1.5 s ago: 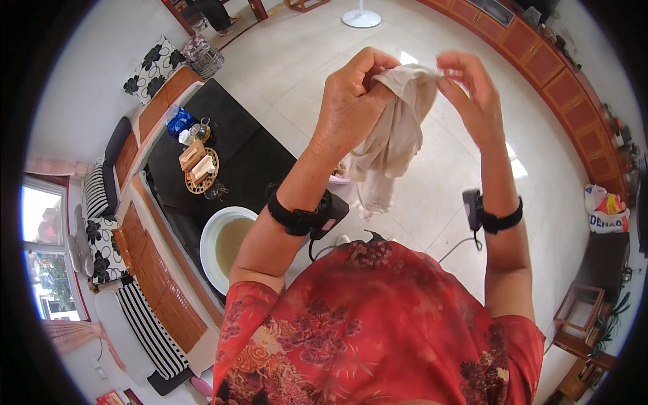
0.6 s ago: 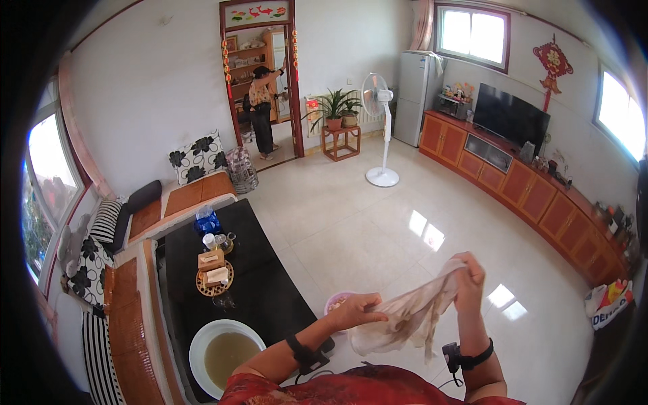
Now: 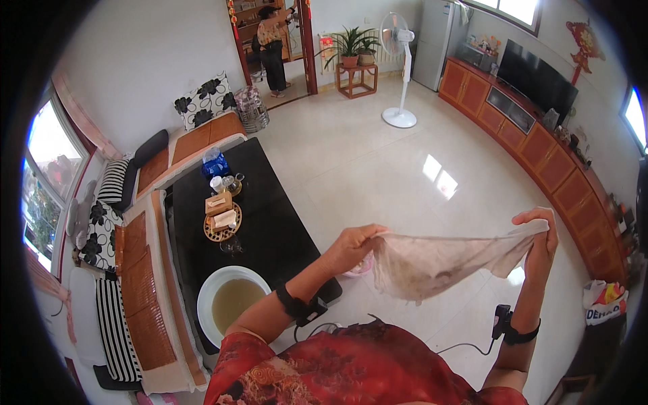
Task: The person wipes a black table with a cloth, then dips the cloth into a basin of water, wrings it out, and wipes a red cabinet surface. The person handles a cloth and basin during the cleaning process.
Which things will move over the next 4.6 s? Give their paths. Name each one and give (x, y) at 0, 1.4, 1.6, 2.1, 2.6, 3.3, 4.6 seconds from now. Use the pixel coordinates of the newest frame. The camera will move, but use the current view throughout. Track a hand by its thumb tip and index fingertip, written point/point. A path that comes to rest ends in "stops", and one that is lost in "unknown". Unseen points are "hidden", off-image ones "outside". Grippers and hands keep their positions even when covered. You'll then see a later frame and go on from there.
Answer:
stained off-white cloth: (446, 261) (417, 231) (417, 234) (413, 238) (396, 235) (368, 272) (336, 249)
left hand: (382, 240)/(387, 238) (361, 181)/(362, 177) (358, 183)/(356, 177) (342, 231)/(336, 230) (338, 240)/(335, 236) (371, 243)/(375, 240) (359, 249)/(358, 245)
right hand: (541, 218)/(528, 223) (496, 193)/(495, 189) (496, 190)/(493, 188) (447, 190)/(438, 193) (422, 180)/(413, 180) (345, 238)/(345, 242) (344, 259)/(351, 250)

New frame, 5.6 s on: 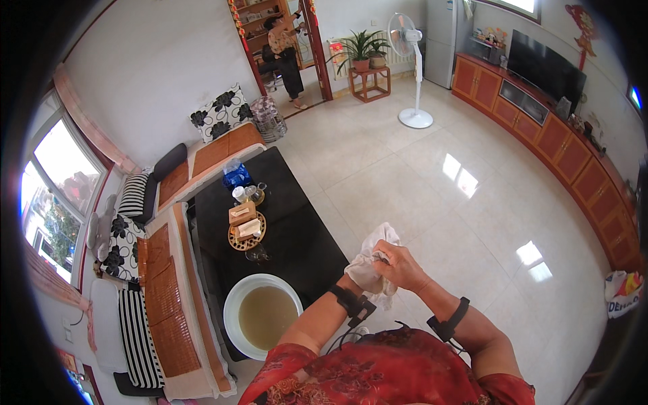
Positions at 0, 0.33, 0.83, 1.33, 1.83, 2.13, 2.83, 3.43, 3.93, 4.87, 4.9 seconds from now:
stained off-white cloth: (369, 263) (367, 262) (369, 246) (370, 241) (369, 240) (365, 240) (373, 249) (375, 250) (372, 252) (367, 248) (366, 248)
left hand: (389, 248)/(395, 240) (384, 248)/(392, 242) (386, 235)/(392, 232) (390, 221)/(391, 215) (390, 235)/(381, 210) (396, 235)/(389, 212) (396, 233)/(388, 212) (388, 217)/(395, 223) (390, 243)/(392, 233) (389, 239)/(388, 231) (387, 239)/(387, 231)
right hand: (376, 262)/(379, 257) (372, 274)/(374, 268) (376, 258)/(371, 252) (363, 266)/(371, 260) (390, 243)/(386, 241) (386, 252)/(385, 249) (385, 241)/(387, 236) (390, 239)/(390, 235) (386, 243)/(384, 242) (377, 256)/(374, 253) (377, 255)/(374, 252)

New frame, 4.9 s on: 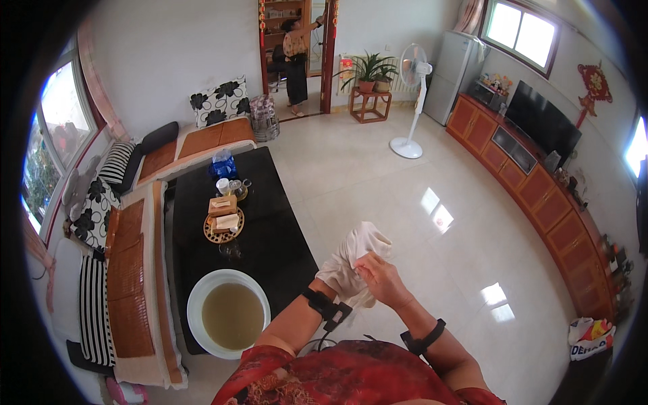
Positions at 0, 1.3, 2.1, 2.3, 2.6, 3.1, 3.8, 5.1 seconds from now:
stained off-white cloth: (351, 260) (351, 239) (344, 239) (355, 264) (378, 259) (398, 240) (435, 241) (377, 244)
left hand: (372, 255)/(373, 248) (381, 224)/(381, 221) (370, 215)/(366, 215) (373, 243)/(371, 238) (349, 251)/(356, 238) (282, 227)/(280, 217) (324, 206)/(319, 196) (397, 201)/(397, 200)
right hand: (363, 268)/(361, 265) (354, 265)/(354, 257) (342, 291)/(350, 276) (371, 251)/(376, 250) (432, 214)/(436, 214) (485, 205)/(486, 206) (492, 187)/(487, 186) (375, 275)/(376, 264)

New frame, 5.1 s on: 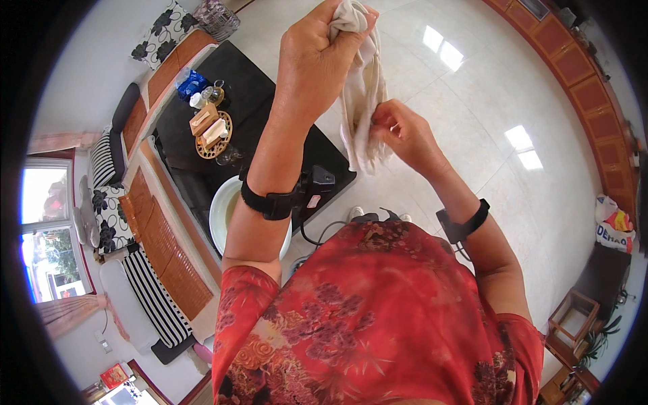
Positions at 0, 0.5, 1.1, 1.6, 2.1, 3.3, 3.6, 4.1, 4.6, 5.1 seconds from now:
stained off-white cloth: (362, 91) (360, 101) (389, 100) (389, 115) (391, 131) (373, 119) (378, 124) (380, 123) (357, 86) (354, 101)
left hand: (367, 22)/(368, 22) (312, 22)/(317, 16) (306, 67)/(302, 63) (326, 105)/(342, 90) (368, 110)/(367, 102) (352, 77)/(355, 73) (352, 79)/(360, 76) (342, 68)/(335, 63) (306, 29)/(304, 27) (287, 12)/(289, 9)
right hand: (378, 132)/(375, 117) (440, 99)/(441, 93) (461, 48)/(467, 44) (457, 68)/(443, 61) (430, 94)/(431, 93) (362, 116)/(381, 97) (389, 93)/(393, 91) (397, 91)/(408, 91) (413, 69)/(419, 56) (413, 85)/(401, 83)

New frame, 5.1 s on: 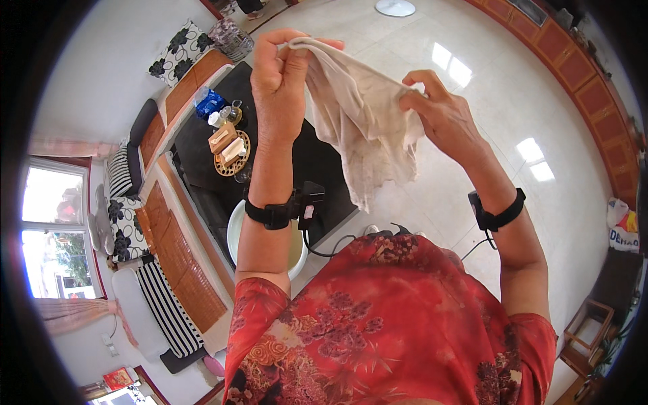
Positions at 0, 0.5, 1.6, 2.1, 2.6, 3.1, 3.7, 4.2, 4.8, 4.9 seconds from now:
stained off-white cloth: (364, 122) (376, 108) (363, 116) (403, 129) (425, 143) (407, 104) (421, 99) (454, 101) (505, 89) (506, 99)
left hand: (304, 43)/(304, 40) (319, 52)/(316, 47) (327, 63)/(326, 59) (352, 134)/(374, 116) (390, 167)/(394, 161) (360, 80)/(359, 74) (389, 48)/(389, 43) (404, 86)/(399, 61) (429, 156)/(430, 136) (433, 156)/(434, 141)
right hand: (418, 104)/(406, 103) (429, 100)/(419, 94) (396, 123)/(400, 118) (439, 85)/(442, 84) (445, 100)/(440, 95) (463, 82)/(457, 81) (485, 53)/(476, 44) (511, 46)/(501, 24) unknown

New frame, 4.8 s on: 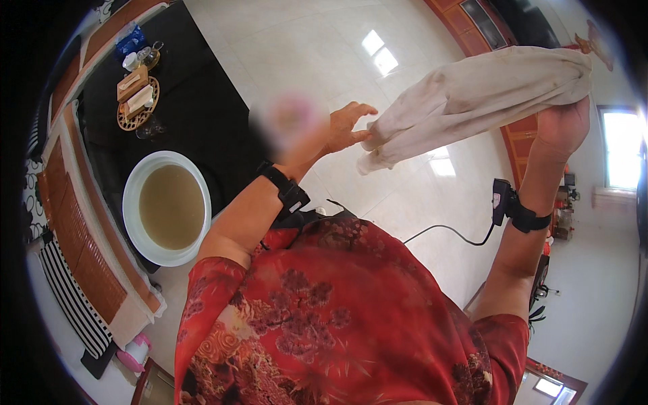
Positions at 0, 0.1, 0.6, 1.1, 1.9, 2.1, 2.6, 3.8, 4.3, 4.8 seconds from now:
stained off-white cloth: (476, 96) (476, 105) (458, 100) (385, 96) (418, 130) (456, 153) (501, 184) (514, 160) (513, 142) (515, 159)
left hand: (369, 134)/(373, 114) (372, 134)/(376, 120) (329, 111)/(324, 78) (338, 110)/(338, 82) (365, 177)/(374, 146) (382, 181)/(394, 154) (432, 202)/(438, 194) (490, 133)/(486, 133) (495, 114)/(490, 115) (509, 135)/(506, 137)
right hand: (580, 83)/(572, 63) (583, 94)/(577, 74) (501, 90)/(496, 78) (445, 99)/(442, 86) (487, 128)/(489, 108) (525, 163)/(523, 146) (548, 198)/(550, 187) (540, 191)/(538, 190) (531, 166)/(529, 167) (524, 190)/(523, 190)

